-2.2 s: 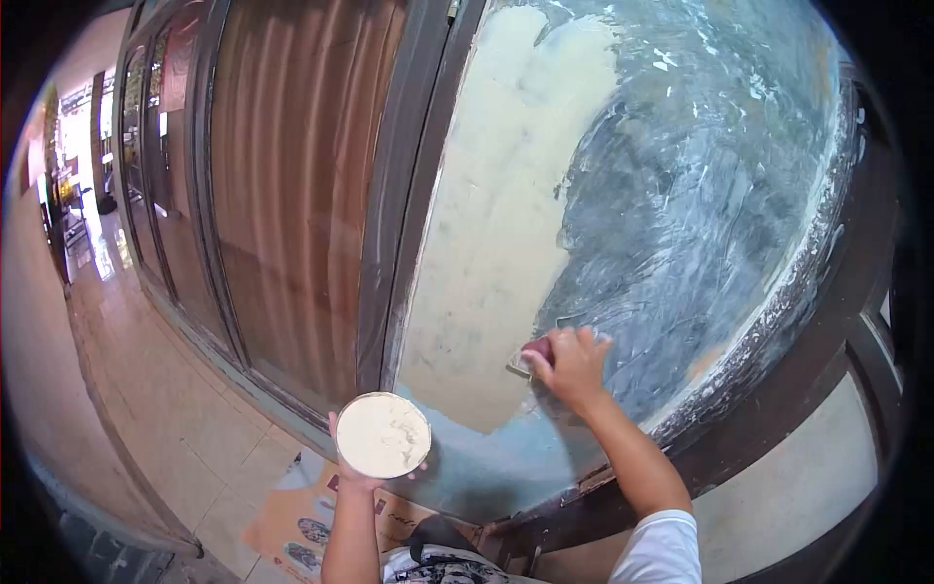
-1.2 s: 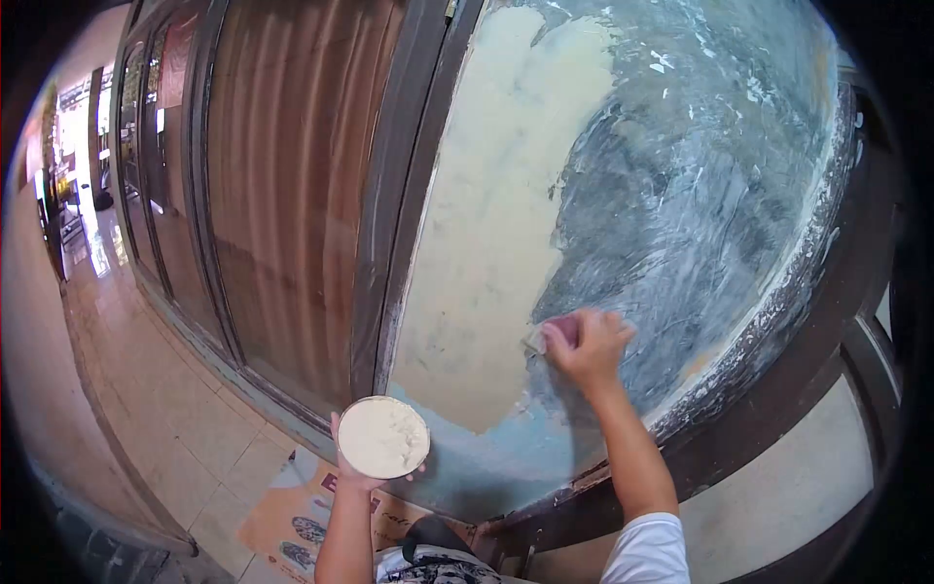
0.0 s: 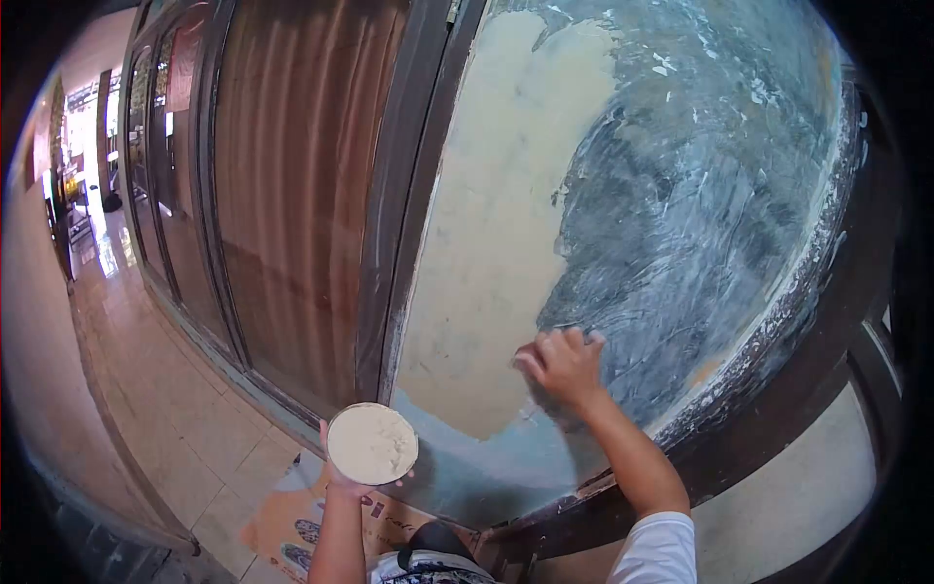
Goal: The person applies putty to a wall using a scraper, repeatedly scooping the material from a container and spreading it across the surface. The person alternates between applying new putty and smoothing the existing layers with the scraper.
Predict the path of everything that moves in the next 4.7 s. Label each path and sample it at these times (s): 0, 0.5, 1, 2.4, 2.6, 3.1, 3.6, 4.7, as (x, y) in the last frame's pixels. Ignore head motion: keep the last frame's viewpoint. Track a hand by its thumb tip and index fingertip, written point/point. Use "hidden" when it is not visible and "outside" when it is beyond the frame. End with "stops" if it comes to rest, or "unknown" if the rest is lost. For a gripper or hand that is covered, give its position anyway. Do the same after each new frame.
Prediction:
round container of cream putty: (372, 444) (375, 443) (373, 440) (372, 436) (377, 439) (377, 444) (419, 417) (418, 396)
maroon putty scraper: (536, 356) (581, 302) (556, 348) (614, 305) (539, 372) (572, 334) (531, 373) (507, 410)
left hand: (320, 419)/(388, 413) (322, 420)/(390, 414) (321, 416)/(391, 411) (318, 414)/(386, 403) (322, 414)/(393, 407) (324, 418)/(392, 411) (349, 382)/(441, 374) (346, 355)/(434, 352)
right hand: (528, 347)/(546, 342) (565, 298)/(587, 295) (560, 337)/(579, 334) (595, 299)/(621, 296) (532, 375)/(552, 357) (560, 335)/(583, 326) (551, 376)/(557, 344) (537, 450)/(512, 431)

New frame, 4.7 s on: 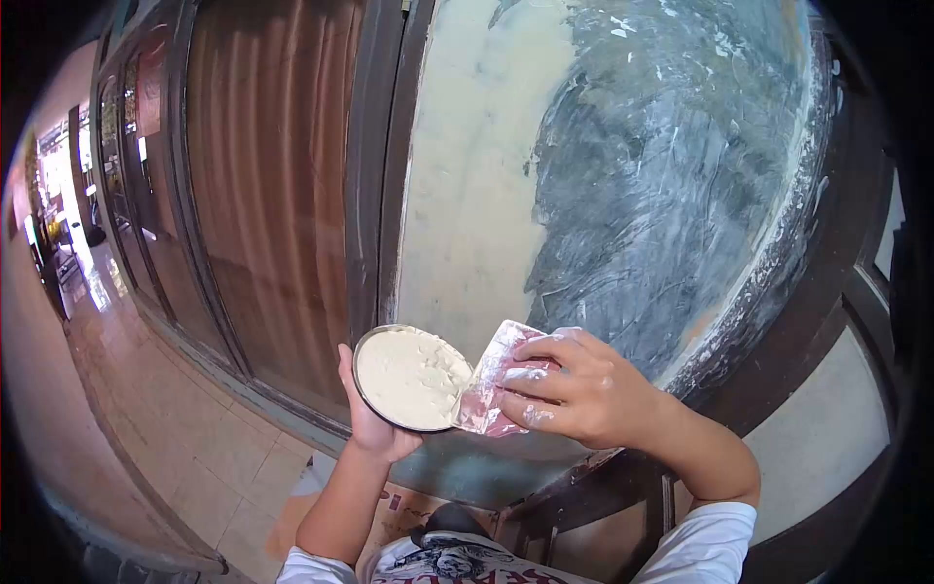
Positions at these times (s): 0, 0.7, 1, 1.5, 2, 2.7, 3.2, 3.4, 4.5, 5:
round container of cream putty: (413, 378) (401, 393) (351, 410) (358, 411) (365, 409) (370, 411) (366, 412) (363, 414) (358, 416) (353, 422)
maroon putty scraper: (499, 380) (551, 268) (561, 284) (547, 291) (584, 252) (555, 279) (567, 275) (577, 256) (596, 255) (548, 307)
left hand: (339, 346)/(424, 333) (321, 363)/(422, 351) (267, 389)/(360, 357) (278, 387)/(364, 361) (283, 388)/(373, 362) (285, 390)/(375, 358) (285, 392)/(372, 362) (278, 395)/(372, 361) (277, 400)/(369, 369) (271, 405)/(362, 372)
right hand: (534, 417)/(507, 400) (578, 285)/(575, 265) (556, 281)/(580, 259) (542, 289)/(564, 269) (569, 252)/(595, 240) (551, 277)/(574, 258) (558, 269)/(583, 259) (570, 246)/(594, 240) (590, 243)/(615, 239) (545, 307)/(565, 292)

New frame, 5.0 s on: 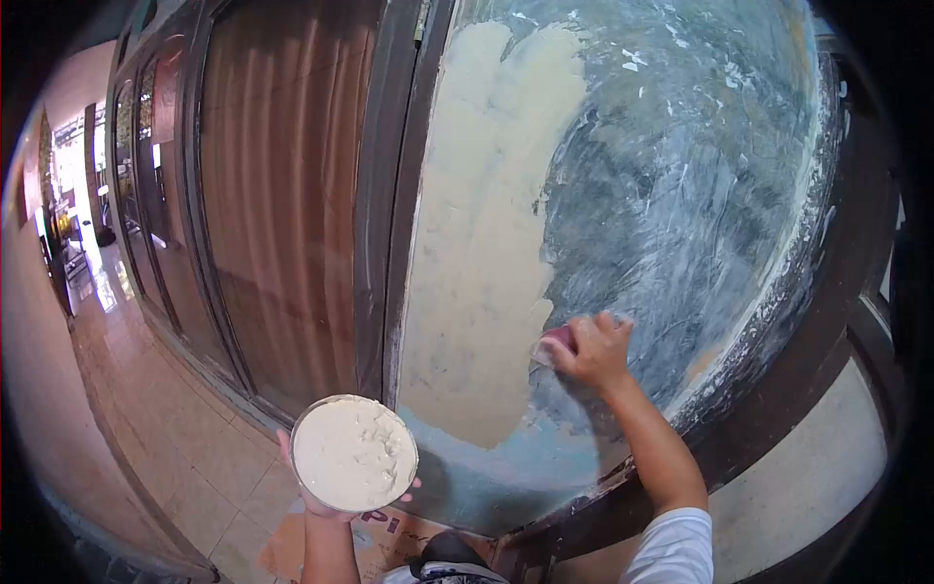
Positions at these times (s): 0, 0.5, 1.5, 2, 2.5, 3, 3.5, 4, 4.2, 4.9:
round container of cream putty: (355, 453) (349, 448) (358, 444) (423, 447) (423, 445) (420, 425) (433, 427) (420, 433) stops
maroon putty scraper: (553, 345) (580, 321) (593, 301) (521, 393) (538, 374) (502, 396) (497, 400) (569, 336) (560, 340) (559, 338)
left hand: (273, 430)/(365, 405) (272, 427)/(365, 406) (285, 423)/(373, 404) (345, 411)/(436, 399) (342, 407)/(430, 395) (345, 385)/(438, 376) (360, 388)/(441, 376) (343, 396)/(429, 386) stops
right hand: (550, 344)/(571, 330) (576, 313)/(600, 308) (599, 280)/(622, 282) (510, 361)/(523, 350) (549, 370)/(552, 351) (516, 445)/(494, 433) (516, 441)/(495, 431) (572, 330)/(591, 309) (559, 336)/(579, 315) (555, 336)/(574, 321)

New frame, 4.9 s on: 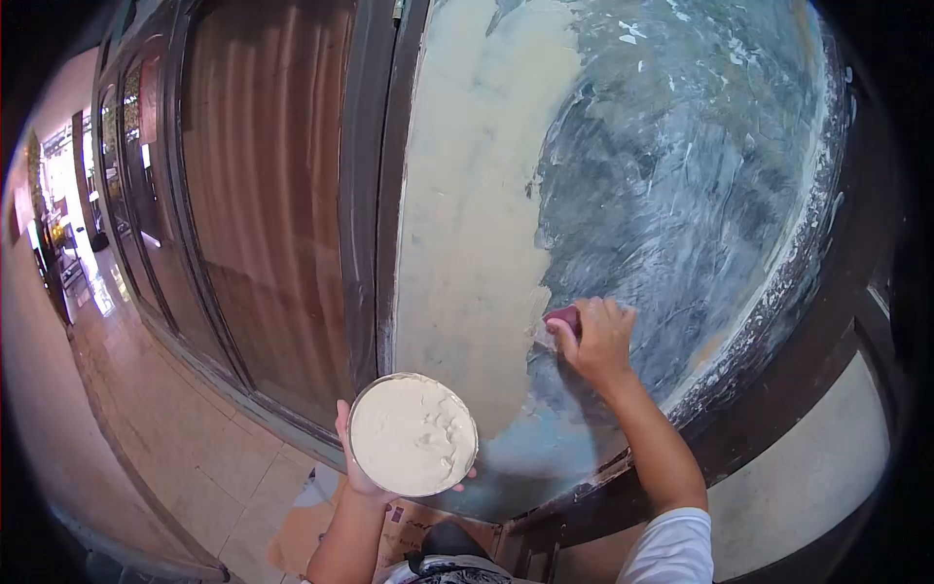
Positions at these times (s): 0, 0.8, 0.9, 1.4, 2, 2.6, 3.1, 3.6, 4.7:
round container of cream putty: (413, 434) (404, 436) (404, 436) (406, 442) (401, 442) (402, 439) (443, 437) (463, 436) (471, 412)
maroon putty scraper: (558, 327) (556, 328) (554, 331) (550, 336) (561, 317) (610, 267) (519, 402) (532, 421) (563, 411)
left hand: (335, 398)/(425, 386) (325, 402)/(416, 389) (325, 402)/(411, 385) (328, 406)/(413, 389) (322, 406)/(410, 389) (322, 404)/(417, 390) (372, 396)/(466, 390) (404, 395)/(489, 402) (412, 367)/(499, 374)
right hand: (554, 325)/(573, 309) (556, 317)/(577, 304) (549, 326)/(569, 312) (546, 328)/(566, 316) (566, 304)/(587, 294) (611, 250)/(641, 242) (499, 380)/(509, 379) (515, 395)/(513, 401) (583, 439)/(566, 429)

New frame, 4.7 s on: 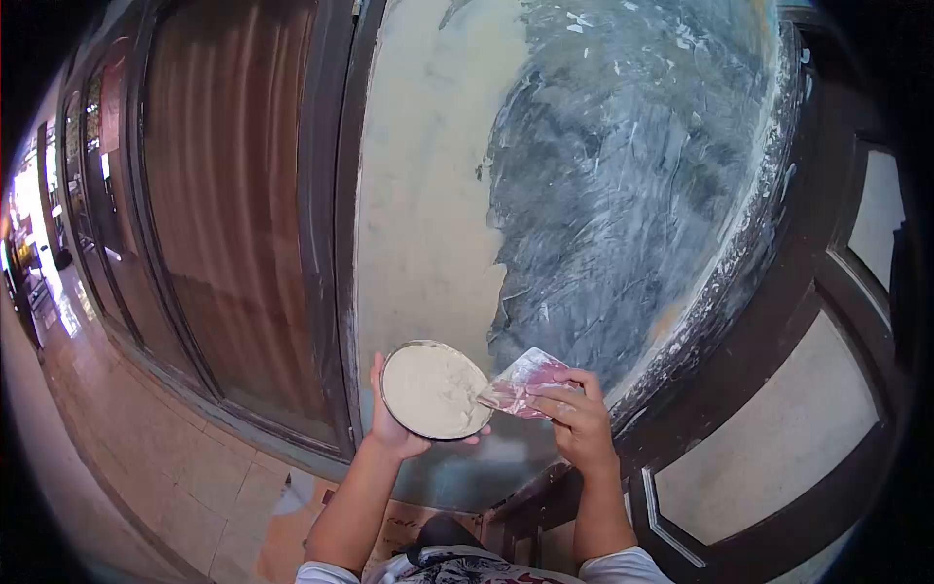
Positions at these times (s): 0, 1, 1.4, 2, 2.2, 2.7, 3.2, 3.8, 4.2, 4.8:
round container of cream putty: (436, 391) (454, 399) (464, 407) (453, 448) (387, 457) (332, 468) (334, 497) (323, 517) (299, 483) (290, 464)
maroon putty scraper: (527, 384) (531, 397) (538, 403) (534, 394) (527, 372) (512, 355) (518, 339) stops
left hand: (374, 350)/(461, 352) (395, 355)/(484, 367) (406, 363)/(492, 375) (380, 405)/(464, 401) (313, 431)/(390, 410) (267, 459)/(325, 426) (269, 499)/(311, 460) (257, 523)/(300, 482) (231, 481)/(274, 444) (227, 453)/(281, 422)
right hand: (550, 410)/(532, 401) (543, 425)/(527, 416) (559, 427)/(546, 414) (558, 408)/(553, 397) (548, 375)/(547, 368) (530, 350)/(527, 341) (532, 336)/(532, 326) stops

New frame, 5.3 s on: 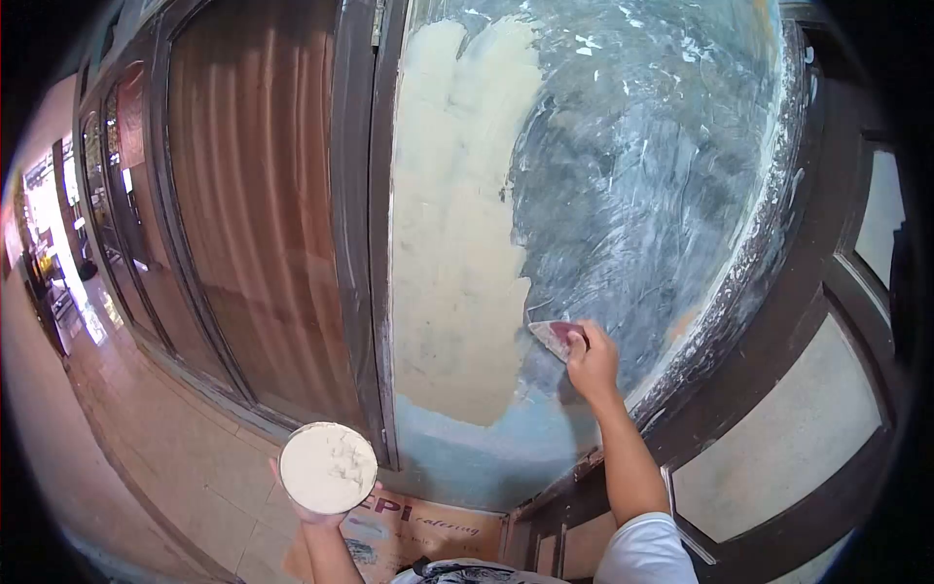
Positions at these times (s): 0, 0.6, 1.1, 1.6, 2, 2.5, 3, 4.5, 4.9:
round container of cream putty: (328, 469) (329, 470) (331, 468) (332, 469) (360, 466) (439, 443) (458, 416) (422, 417) (406, 415)
maroon putty scraper: (558, 337) (530, 378) (550, 340) (556, 332) (565, 335) (518, 426) (532, 401) (493, 413) (478, 401)
left hand: (269, 461)/(318, 432) (269, 465)/(312, 435) (273, 461)/(314, 432) (271, 464)/(321, 428) (294, 453)/(366, 427) (380, 408)/(461, 406) (400, 377)/(481, 384) (369, 364)/(451, 382) (351, 366)/(435, 383)
right hand: (572, 335)/(574, 329) (543, 374)/(545, 370) (562, 337)/(563, 330) (571, 327)/(572, 318) (579, 331)/(583, 322) (511, 407)/(506, 402) (557, 412)/(550, 399) (504, 442)/(488, 428) (493, 432)/(475, 415)

